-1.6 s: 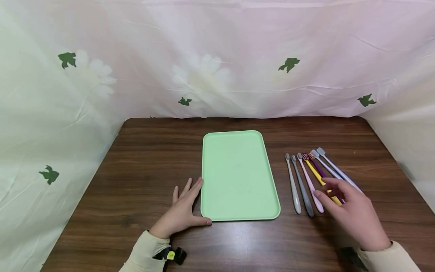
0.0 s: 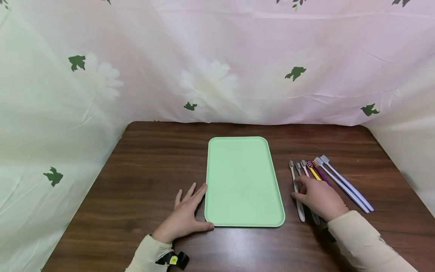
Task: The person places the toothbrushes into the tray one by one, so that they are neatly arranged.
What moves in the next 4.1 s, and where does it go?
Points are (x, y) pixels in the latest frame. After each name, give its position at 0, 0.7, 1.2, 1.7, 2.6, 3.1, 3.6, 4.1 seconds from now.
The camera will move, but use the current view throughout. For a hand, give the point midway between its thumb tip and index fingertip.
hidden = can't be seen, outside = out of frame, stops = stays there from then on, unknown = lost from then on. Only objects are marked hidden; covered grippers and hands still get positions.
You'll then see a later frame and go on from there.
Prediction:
light gray toothbrush: (296, 190) (294, 191) (283, 189) (272, 186) (251, 183) (239, 183) (227, 181) (221, 180)
right hand: (299, 192) (296, 192) (285, 189) (274, 184) (253, 182) (240, 183) (228, 181) (222, 180)

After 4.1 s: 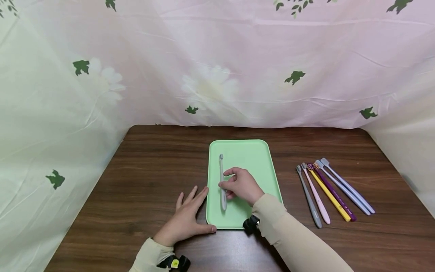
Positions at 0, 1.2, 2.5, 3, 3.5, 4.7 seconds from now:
light gray toothbrush: (222, 182) (213, 181) stops
right hand: (223, 183) (215, 181) (217, 183) (224, 182) (233, 182) (263, 184)

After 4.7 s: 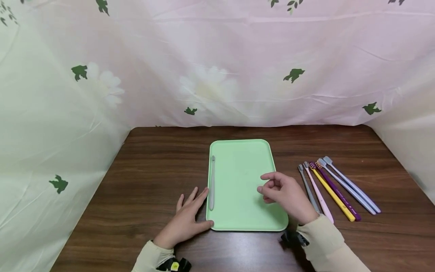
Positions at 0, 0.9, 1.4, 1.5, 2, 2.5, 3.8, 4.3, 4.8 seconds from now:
right hand: (263, 185) (281, 188) (292, 191) (294, 191) (305, 195) (313, 197) (313, 195) (310, 197) (309, 197)

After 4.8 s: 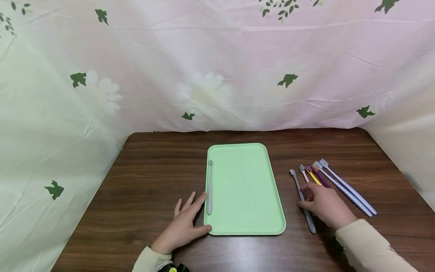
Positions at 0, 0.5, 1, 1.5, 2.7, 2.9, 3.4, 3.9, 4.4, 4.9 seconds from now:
dark gray toothbrush: (302, 201) (301, 202) (295, 199) (284, 196) (256, 193) (252, 192) (242, 190) (232, 189) (226, 186) (221, 187)
right hand: (305, 200) (304, 200) (297, 196) (286, 193) (258, 191) (255, 190) (246, 189) (235, 187) (229, 184) (224, 184)

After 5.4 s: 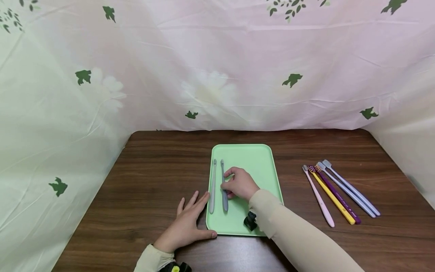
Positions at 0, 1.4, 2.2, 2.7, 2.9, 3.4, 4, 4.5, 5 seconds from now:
right hand: (225, 183) (224, 185) (233, 183) (242, 185) (247, 185) (262, 185) (277, 185) (288, 181) (299, 182)

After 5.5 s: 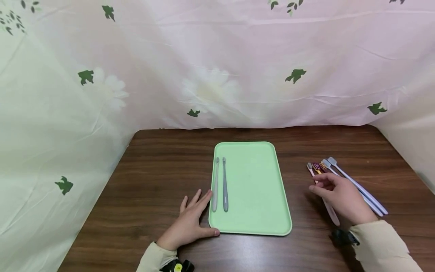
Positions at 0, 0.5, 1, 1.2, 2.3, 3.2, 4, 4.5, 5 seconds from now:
pink toothbrush: (323, 193) (323, 194) (323, 194) (323, 194) (311, 189) (288, 181) (266, 179) (254, 180) (245, 182)
right hand: (316, 184) (327, 193) (327, 197) (327, 198) (314, 193) (292, 185) (269, 183) (257, 184) (248, 186)

